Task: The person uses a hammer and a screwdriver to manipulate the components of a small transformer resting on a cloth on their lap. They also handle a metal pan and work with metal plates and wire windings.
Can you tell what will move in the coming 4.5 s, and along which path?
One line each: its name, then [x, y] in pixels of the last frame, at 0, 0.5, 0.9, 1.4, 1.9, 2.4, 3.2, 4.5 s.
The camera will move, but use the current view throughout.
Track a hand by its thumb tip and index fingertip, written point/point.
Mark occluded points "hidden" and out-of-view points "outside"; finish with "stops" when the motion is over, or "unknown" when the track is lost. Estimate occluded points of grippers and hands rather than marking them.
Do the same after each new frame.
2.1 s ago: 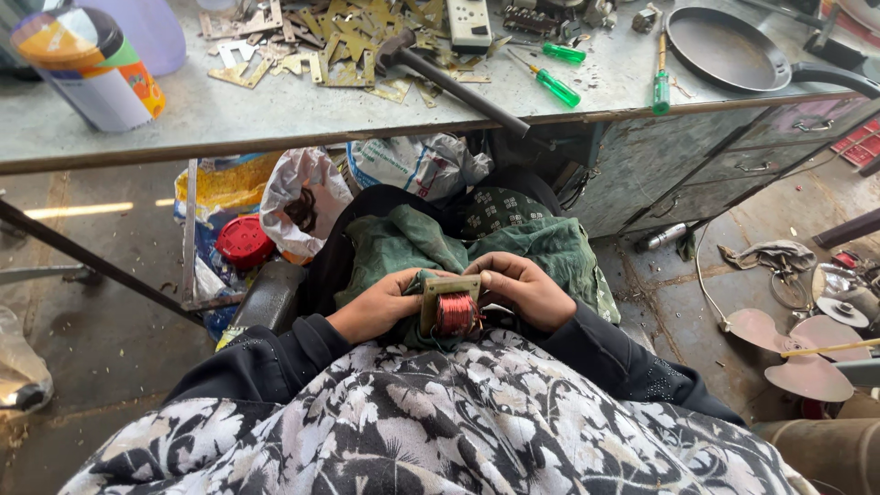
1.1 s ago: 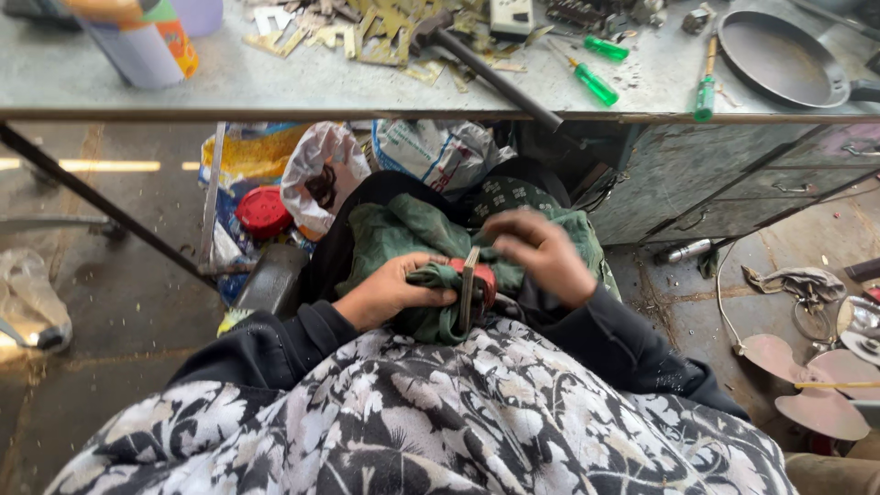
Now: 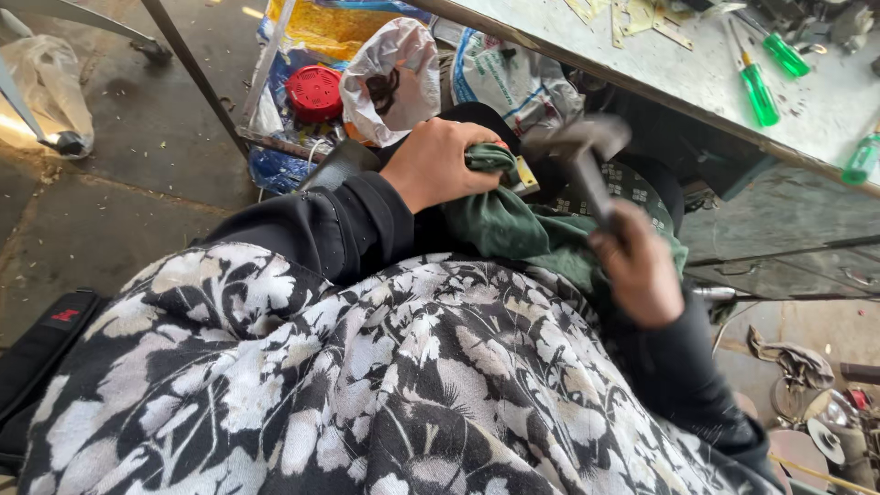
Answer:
small transformer with copper winding: [514, 170] [505, 167] [504, 165] [512, 162] [526, 159] [502, 143] [499, 144] [499, 106]
hammer with dark handle: [597, 190] [611, 215] [629, 206] [648, 215] [715, 258] [683, 255] [587, 236] [533, 249]
green cloth: [536, 237] [539, 228] [539, 227] [540, 242] [557, 230] [554, 231] [538, 221] [546, 214]
left hand: [496, 175]/[497, 148] [490, 165]/[483, 140] [490, 163]/[483, 136] [490, 179]/[492, 139] [499, 163]/[520, 150] [485, 158]/[492, 129] [475, 151]/[474, 133] [486, 111]/[480, 91]
right hand: [604, 230]/[610, 205] [609, 263]/[626, 219] [626, 260]/[637, 228] [636, 259]/[655, 213] [688, 272]/[697, 244] [637, 278]/[665, 248] [575, 262]/[597, 214] [561, 275]/[553, 220]

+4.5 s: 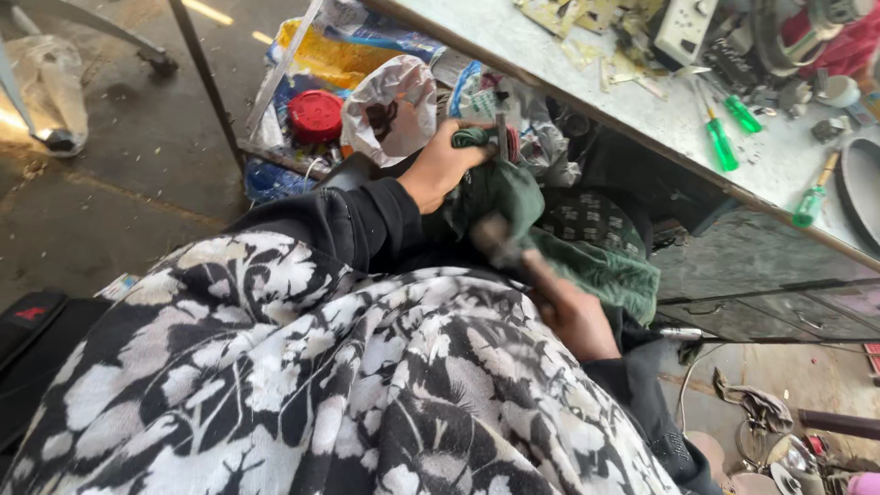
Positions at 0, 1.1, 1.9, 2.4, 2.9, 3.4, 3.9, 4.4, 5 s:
small transformer with copper winding: [503, 142] [490, 145] [491, 134] [520, 215] [526, 221] [539, 239] [535, 241] [531, 238] [521, 238]
hammer with dark handle: [525, 268] [671, 306] [578, 227] [700, 145] hidden hidden hidden hidden hidden
green cloth: [536, 241] [528, 245] [510, 243] [534, 262] [544, 253] [502, 174] [503, 174] [493, 182] [495, 191]
left hand: [491, 145]/[488, 127] [473, 145]/[466, 146] [473, 134]/[464, 123] [510, 220]/[503, 198] [514, 230]/[511, 203] [516, 234]/[523, 204] [517, 229]/[520, 203] [519, 233]/[507, 200] [504, 209]/[508, 215]
right hand: [547, 297]/[544, 246] [594, 299]/[608, 281] [573, 259]/[589, 214] [699, 182]/[722, 152] [603, 179]/[600, 151] [548, 244]/[534, 243] [548, 250]/[530, 248] [550, 251]/[524, 250] [547, 242]/[526, 231]

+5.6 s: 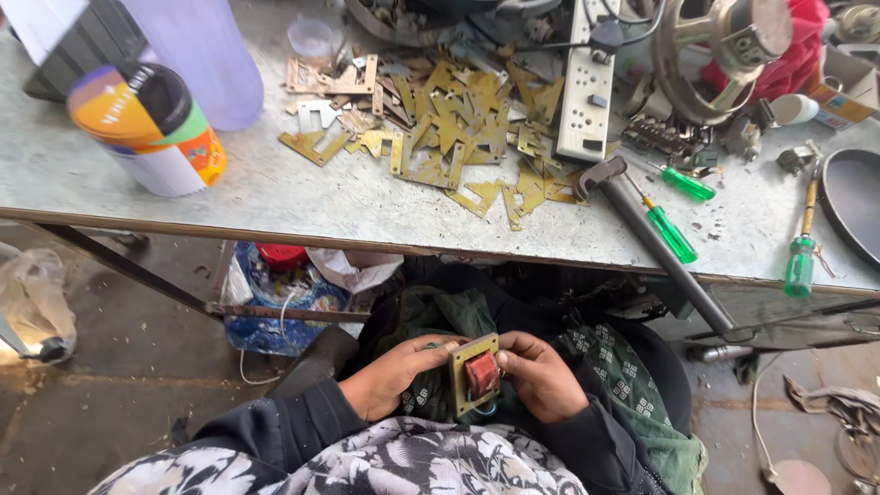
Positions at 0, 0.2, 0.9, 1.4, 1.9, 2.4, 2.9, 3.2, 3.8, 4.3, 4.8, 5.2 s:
small transformer with copper winding: [476, 374] [479, 367] [460, 364] [459, 352] [452, 344] [447, 340] [442, 337] [434, 348] [421, 329] [436, 338] stops
flat round metal pan with handle stub: hidden hidden hidden outside [710, 9] [446, 360] [675, 327] outside outside [758, 445] [555, 482] [551, 484]
green cloth: [454, 323] [460, 326] [469, 395] [489, 389] [490, 381] [505, 395] [520, 410] [515, 412] [495, 375] [514, 389] [414, 335] [406, 324]
left hand: [452, 345]/[471, 349] [458, 356]/[467, 347] [452, 370]/[437, 350] [452, 360]/[433, 339] [449, 352]/[427, 334] [445, 358]/[427, 332] [430, 345]/[412, 326] [426, 356]/[409, 334] [411, 339]/[395, 320] [426, 347]/[410, 332] [430, 355]/[413, 333] [433, 356]/[407, 323]
right hand: [503, 354]/[489, 342] [504, 344]/[490, 331] [525, 331]/[526, 284] outside [714, 23]/[710, 16] [641, 387]/[614, 333] [806, 462]/[808, 392] outside outside/[865, 433] [700, 386]/[673, 381] [606, 382]/[587, 388] [602, 387]/[581, 378]

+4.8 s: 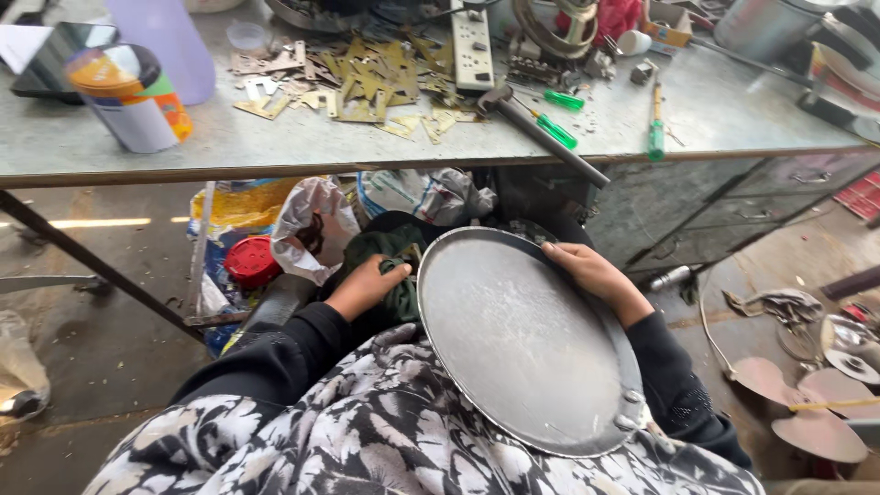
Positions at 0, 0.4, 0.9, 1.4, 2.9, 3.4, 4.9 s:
flat round metal pan with handle stub: [528, 341] [529, 353] [526, 350] [517, 350] [502, 357] [497, 356] hidden
left hand: [407, 268]/[392, 266] [410, 268]/[386, 260] [411, 268]/[386, 260] [408, 268]/[386, 261] [416, 268]/[397, 267] [417, 266]/[399, 270] [402, 254]/[389, 246]
right hand: [545, 247]/[536, 264] [546, 258]/[533, 267] [545, 257]/[533, 258] [543, 256]/[531, 257] [520, 274]/[512, 276] [515, 282]/[506, 277] unknown

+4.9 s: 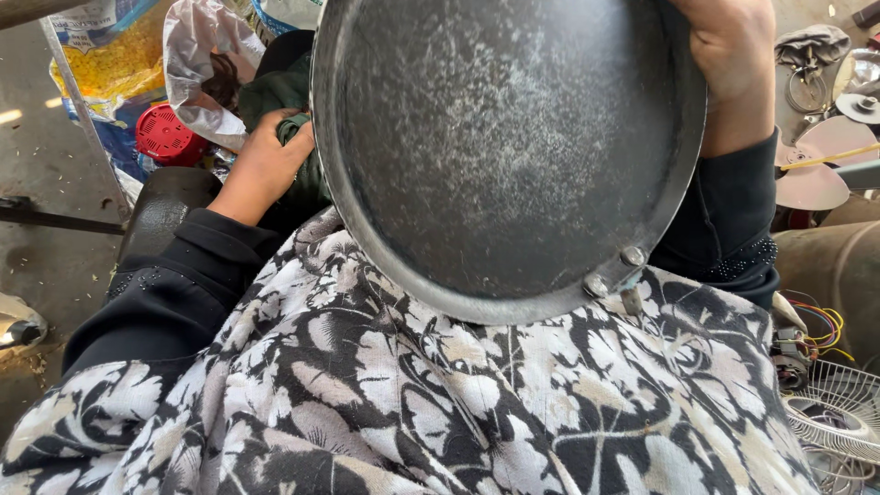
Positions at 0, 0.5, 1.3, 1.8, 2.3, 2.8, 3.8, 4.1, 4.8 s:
small transformer with copper winding: hidden [319, 110] [324, 128] [324, 138] [321, 137] [320, 139] [313, 143] [316, 137] hidden
flat round metal pan with handle stub: hidden hidden [805, 25] [651, 21] [641, 31] [663, 44] outside outside outside
green cloth: [289, 124] [302, 138] [425, 150] [434, 153] [430, 151] [426, 152] [398, 164] [402, 159] [420, 180]
left hand: [313, 125]/[299, 115] [318, 125]/[299, 118] [313, 139]/[293, 130] [315, 146]/[295, 138] [312, 146]/[294, 142] [313, 147]/[294, 142] [308, 161]/[277, 149] [313, 156]/[280, 140] [331, 164]/[304, 159]

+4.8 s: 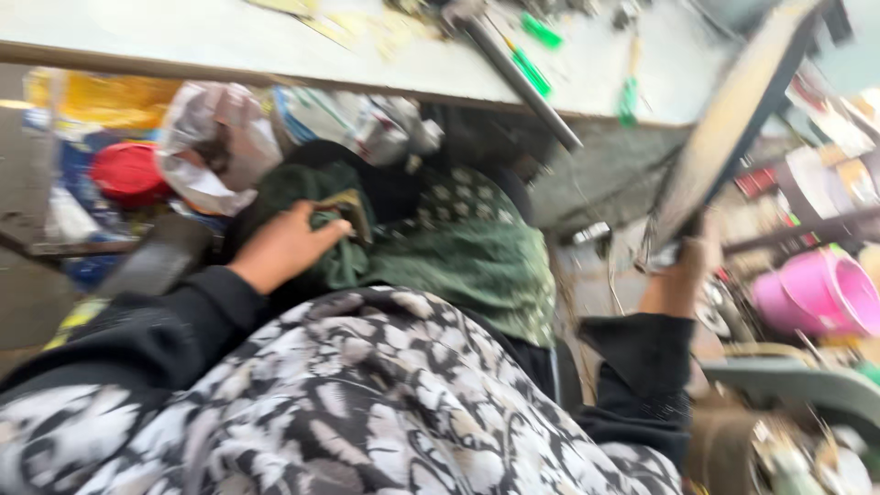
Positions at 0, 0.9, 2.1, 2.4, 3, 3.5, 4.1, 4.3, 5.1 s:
small transformer with copper winding: hidden [361, 231] [353, 202] [344, 195] [311, 167] [350, 198] [344, 201] [342, 198] [338, 187]
hammer with dark handle: [509, 71] [509, 71] [581, 78] [455, 188] [490, 227] [422, 242] [530, 88] [487, 80] [487, 80]
flat round metal pan with handle stub: [736, 124] outside hidden hidden hidden hidden hidden hidden hidden
green cloth: [413, 261] [429, 260] [412, 259] [394, 258] [385, 250] [396, 263] [393, 259] [388, 250] [370, 248]
left hand: [344, 226]/[312, 215] [348, 254]/[333, 226] [340, 234]/[324, 206] [337, 225]/[316, 197] [316, 197]/[283, 157] [345, 228]/[329, 201] [347, 222]/[342, 201] [352, 215]/[343, 200] [357, 212]/[321, 205]
right hand: [709, 206]/[689, 189] outside [571, 47]/[569, 35] [483, 211]/[479, 170] [472, 264]/[467, 225] [445, 259]/[435, 233] [539, 93]/[525, 58] [412, 165]/[408, 164] [369, 205]/[375, 202]

